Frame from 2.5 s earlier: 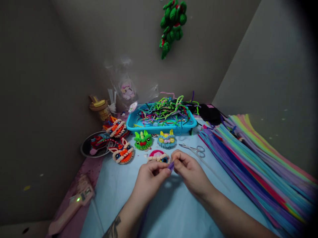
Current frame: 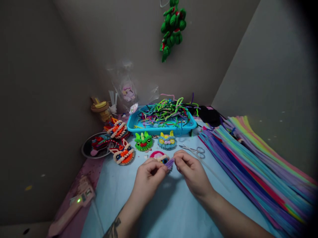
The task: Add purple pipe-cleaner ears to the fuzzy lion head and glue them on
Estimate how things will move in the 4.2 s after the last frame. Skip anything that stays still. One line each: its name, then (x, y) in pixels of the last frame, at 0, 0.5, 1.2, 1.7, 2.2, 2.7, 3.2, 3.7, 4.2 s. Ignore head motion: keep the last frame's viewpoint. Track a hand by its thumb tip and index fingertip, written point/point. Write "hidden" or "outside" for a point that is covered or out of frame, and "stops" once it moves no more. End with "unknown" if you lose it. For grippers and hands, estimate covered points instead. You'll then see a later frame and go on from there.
left hand: (166, 167)/(168, 173) (167, 168)/(169, 176) (165, 167)/(167, 174) (166, 167)/(168, 164) (166, 165)/(168, 166) (164, 164)/(166, 167) (167, 167)/(169, 167) (163, 167)/(169, 165) (168, 168)/(170, 171)
right hand: (174, 157)/(173, 164) (171, 160)/(173, 167) (174, 160)/(170, 153) (174, 161)/(170, 164) (172, 161)/(170, 164) (169, 163)/(168, 167) (172, 166)/(166, 166) (173, 163)/(170, 165) (172, 164)/(170, 166)

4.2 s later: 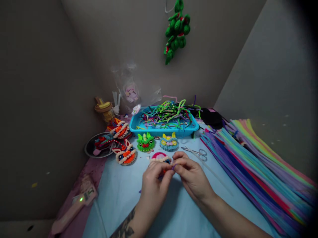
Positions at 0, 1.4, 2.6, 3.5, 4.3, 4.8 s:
right hand: (175, 165)/(173, 167) (176, 161)/(175, 166) (176, 162)/(175, 164) (175, 166)/(171, 166) (173, 170)/(166, 167) (171, 168)/(166, 169)

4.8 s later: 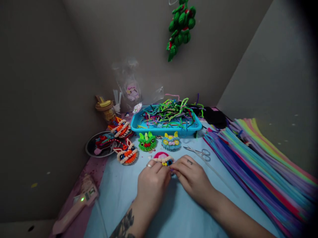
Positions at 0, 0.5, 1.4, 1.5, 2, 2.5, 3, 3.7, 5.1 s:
right hand: (174, 169)/(169, 170) (175, 168)/(171, 169) (178, 166)/(175, 163) (179, 164)/(176, 165) (178, 165)/(178, 170) (180, 162)/(180, 168) (181, 161)/(182, 171) (178, 164)/(175, 169) (180, 161)/(180, 168)

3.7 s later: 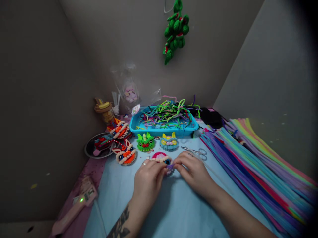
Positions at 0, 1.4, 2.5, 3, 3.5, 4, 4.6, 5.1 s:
left hand: (165, 168)/(168, 168) (167, 167)/(169, 170) (166, 168)/(168, 174) (168, 170)/(169, 176) (167, 169)/(168, 172) (169, 170)/(171, 169) (171, 171)/(174, 172) (169, 172)/(172, 170)
right hand: (175, 163)/(172, 167) (176, 160)/(177, 167) (176, 165)/(175, 169) (175, 161)/(180, 169) (172, 169)/(166, 170) (173, 166)/(170, 169) stops

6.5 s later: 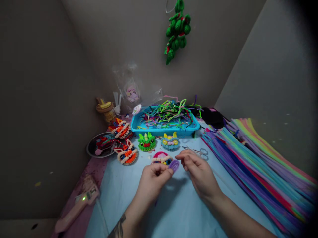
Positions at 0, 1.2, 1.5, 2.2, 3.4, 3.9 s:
purple pipe cleaner: (174, 165) (174, 171) (176, 174) (175, 170) (173, 169) (175, 165)
left hand: (174, 170)/(172, 177) (177, 174)/(169, 181) (178, 177)/(171, 182) (175, 174)/(170, 181) (171, 172)/(171, 179) (171, 170)/(172, 178)

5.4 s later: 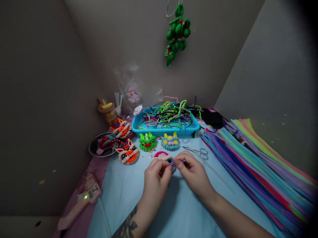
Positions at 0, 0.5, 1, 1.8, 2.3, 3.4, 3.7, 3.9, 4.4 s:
purple pipe cleaner: (173, 165) (174, 170) (172, 169) (173, 166) (174, 169) (173, 164) (172, 164) (171, 167) (171, 171)
right hand: (176, 160)/(174, 164) (175, 167)/(172, 170) (176, 165)/(173, 170) (174, 162)/(175, 167) (175, 162)/(171, 159) (175, 159)/(177, 164) (175, 161)/(171, 154) (174, 166)/(167, 163) (174, 170)/(168, 171)

